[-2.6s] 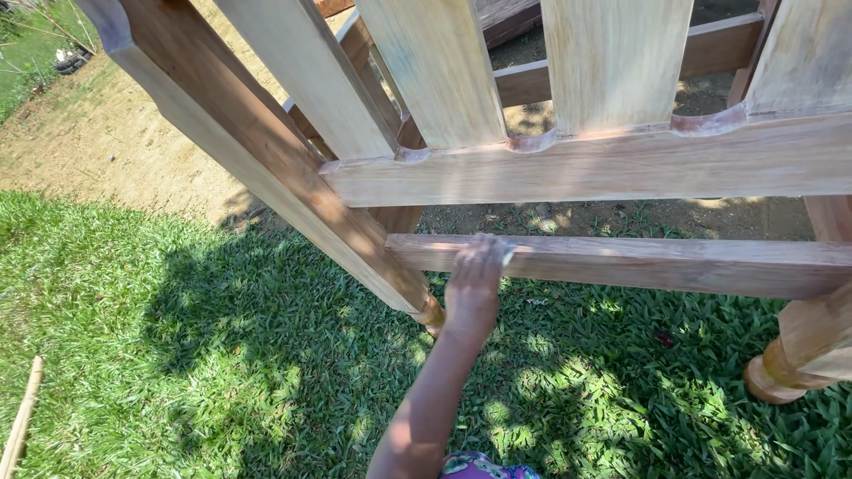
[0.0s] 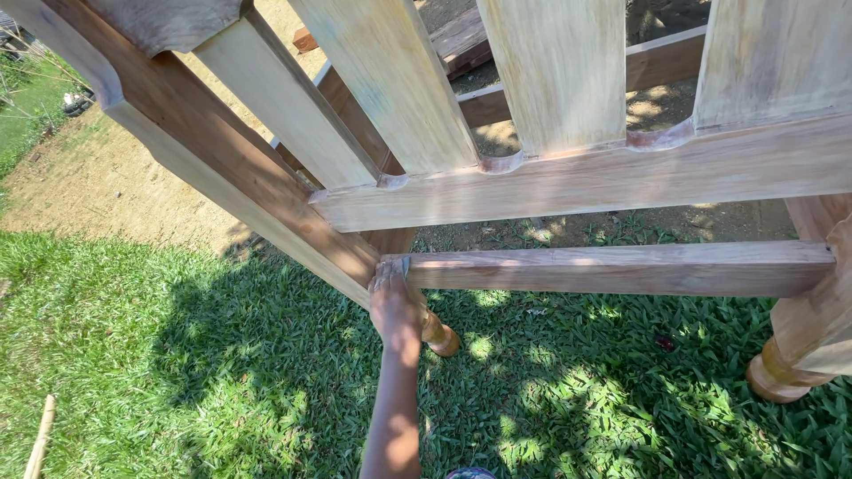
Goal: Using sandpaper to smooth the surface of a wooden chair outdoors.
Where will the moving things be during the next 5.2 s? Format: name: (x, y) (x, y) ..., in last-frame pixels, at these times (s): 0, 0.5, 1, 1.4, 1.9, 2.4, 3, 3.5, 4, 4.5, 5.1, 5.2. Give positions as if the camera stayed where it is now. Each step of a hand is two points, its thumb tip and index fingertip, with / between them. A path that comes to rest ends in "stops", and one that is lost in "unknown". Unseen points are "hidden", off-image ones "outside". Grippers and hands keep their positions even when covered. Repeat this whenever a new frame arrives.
small folded gray-blue sandpaper: (398, 266) (441, 267) (690, 256) (688, 267) (793, 260) (809, 248) (586, 257) (629, 266) (522, 275) (414, 309) (442, 333) (443, 333)
left hand: (402, 282)/(401, 264) (442, 289)/(447, 261) (658, 277)/(691, 243) (646, 267)/(705, 252) (725, 265)/(795, 247) (737, 258)/(820, 236) (553, 272)/(601, 244) (578, 288)/(624, 249) (495, 293)/(509, 264) (410, 322)/(408, 300) (428, 354)/(420, 344) (422, 358)/(407, 347)

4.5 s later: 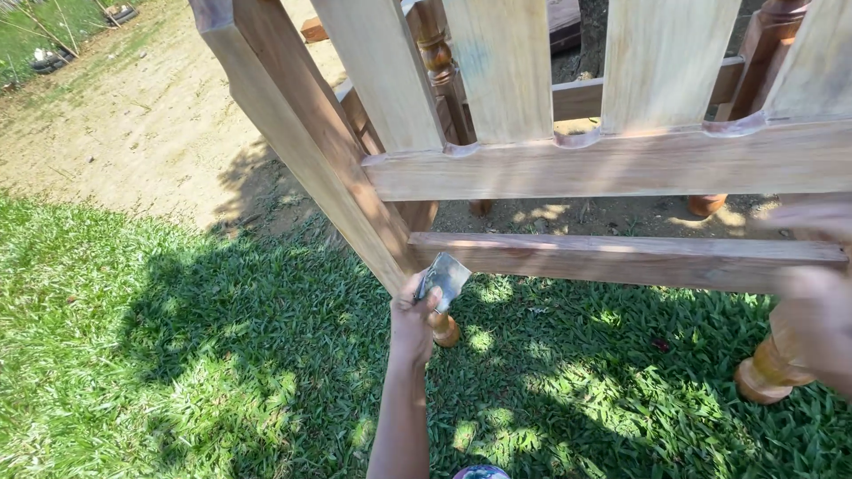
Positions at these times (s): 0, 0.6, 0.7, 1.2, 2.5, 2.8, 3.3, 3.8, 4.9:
small folded gray-blue sandpaper: (445, 279) (456, 313) (456, 314) (446, 331) (680, 241) (484, 225) (587, 247) (445, 232) hidden
left hand: (438, 292)/(439, 270) (438, 334)/(429, 323) (432, 336)/(415, 325) (442, 338)/(410, 315) (247, 328)/(242, 304) (315, 218)/(304, 212) (353, 209)/(328, 201) stops
right hand: (674, 278)/(667, 240) (466, 325)/(471, 320) (468, 322)/(473, 313) (458, 333)/(462, 326) (691, 271)/(691, 227) (496, 255)/(487, 224) (607, 275)/(590, 231) (460, 254)/(447, 223) (421, 251)/(419, 224)

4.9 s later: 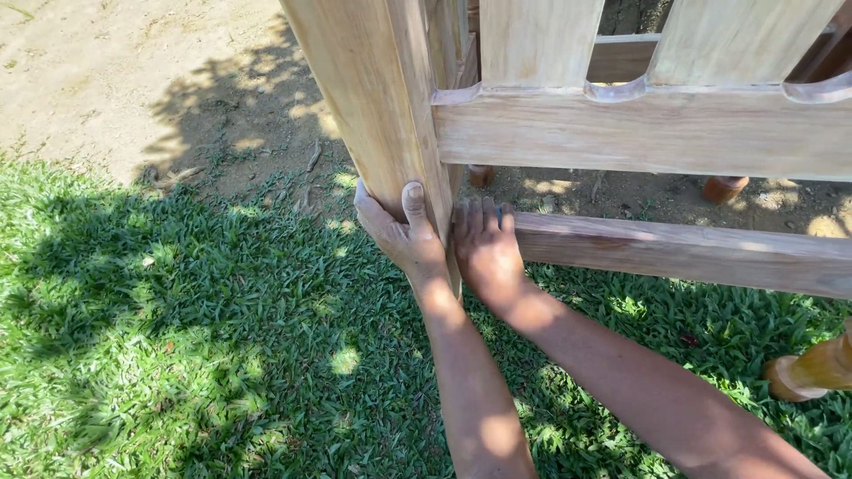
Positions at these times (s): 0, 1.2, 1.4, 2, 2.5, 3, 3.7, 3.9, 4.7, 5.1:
small folded gray-blue sandpaper: hidden (584, 225) (621, 231) (758, 252) outside outside outside outside outside (849, 267)
left hand: (416, 184)/(367, 173) (455, 180)/(360, 173) (453, 179)/(363, 173) (451, 177)/(345, 173) (475, 195)/(419, 174) (489, 189)/(422, 175) (493, 197)/(421, 185) (492, 208)/(435, 185) (487, 190)/(424, 182) (475, 196)/(410, 188)
right hand: (462, 239)/(462, 204) (600, 254)/(590, 215) (520, 226)/(511, 199) (639, 265)/(634, 220) outside outside outside outside outside outside

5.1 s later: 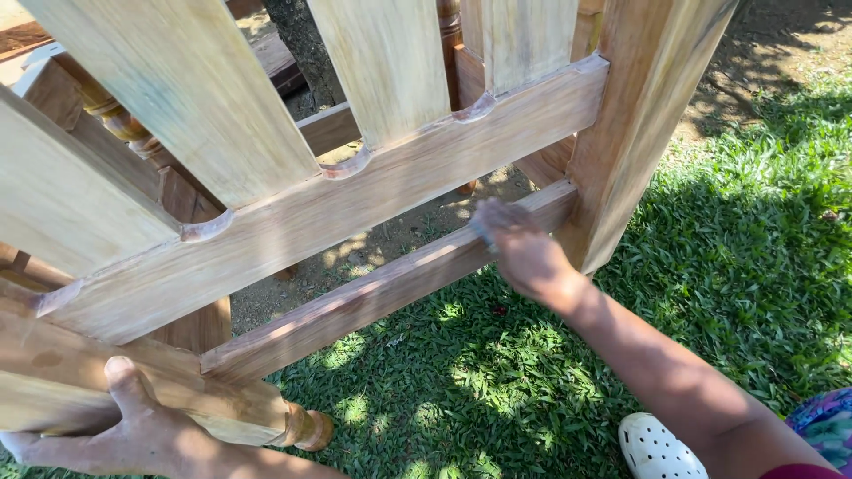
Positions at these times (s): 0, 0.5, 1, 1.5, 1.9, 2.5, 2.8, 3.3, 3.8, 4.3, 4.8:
small folded gray-blue sandpaper: (482, 230) (484, 235) (384, 275) (512, 219) (340, 294) hidden hidden hidden hidden (359, 287) (518, 207)
right hand: (511, 237)/(483, 213) (510, 244)/(488, 216) (402, 284)/(386, 264) (524, 229)/(504, 203) (377, 308)/(340, 280) (220, 389)/(195, 343) (239, 374)/(212, 340) (248, 364)/(225, 333) (216, 387)/(200, 343) (382, 303)/(352, 273) (523, 231)/(504, 198)

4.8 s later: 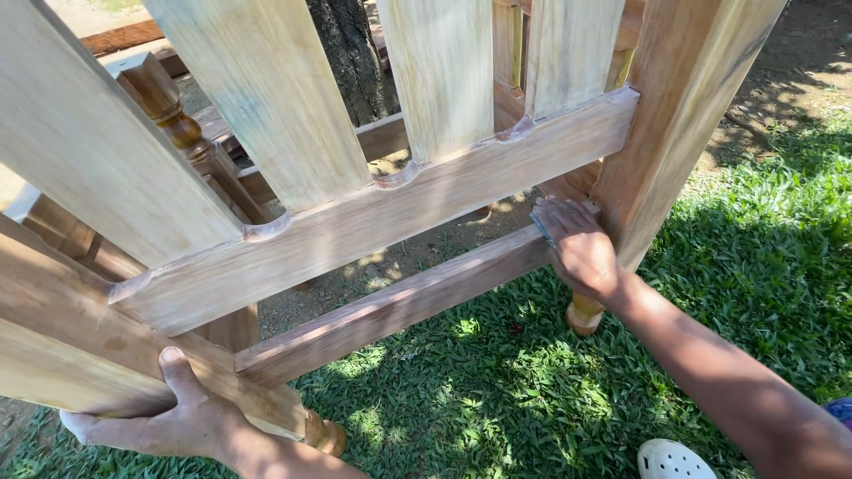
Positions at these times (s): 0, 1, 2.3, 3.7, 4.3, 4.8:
small folded gray-blue sandpaper: (543, 226) (391, 296) (292, 344) (517, 231) (543, 217) (547, 207)
left hand: (185, 355)/(68, 396) (168, 349)/(53, 408) (151, 359)/(35, 422) (153, 354)/(39, 420) (161, 351)/(46, 415) (163, 357)/(55, 414)
right hand: (547, 250)/(530, 217) (411, 298)/(395, 284) (297, 353)/(294, 334) (521, 237)/(516, 226) (552, 233)/(541, 205) (556, 223)/(550, 206)

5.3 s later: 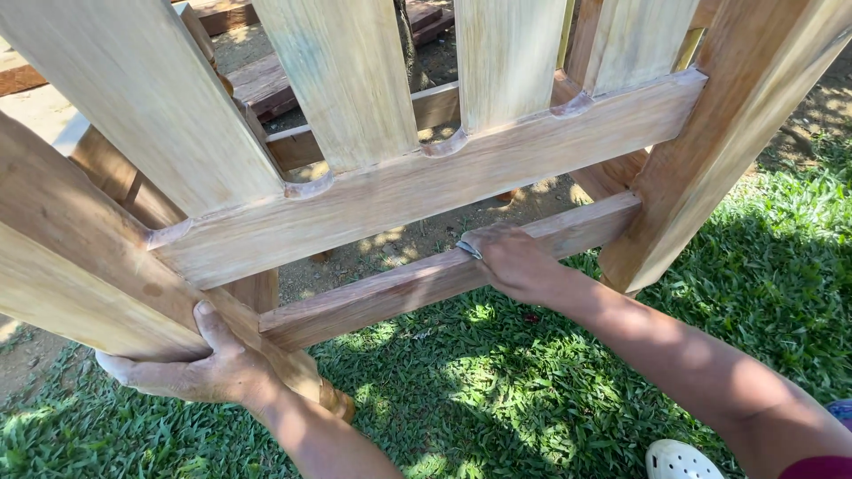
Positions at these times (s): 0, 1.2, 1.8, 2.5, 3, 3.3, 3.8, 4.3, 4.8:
small folded gray-blue sandpaper: (470, 249) (504, 224) (347, 271) (408, 246) (461, 237) (437, 243) (410, 251) (315, 281) (401, 248)
left hand: (207, 301)/(100, 351) (196, 298)/(95, 357) (197, 299)/(83, 354) (190, 302)/(87, 354) (183, 305)/(88, 356) (182, 303)/(84, 356) (174, 307)/(77, 360) (181, 302)/(82, 355) (182, 303)/(80, 358)
right hand: (481, 257)/(472, 235) (498, 226)/(501, 226) (337, 283)/(355, 262) (403, 256)/(410, 252) (462, 248)/(464, 253) (434, 251)/(452, 256) (413, 260)/(411, 262) (312, 288)/(316, 280) (381, 267)/(406, 256)

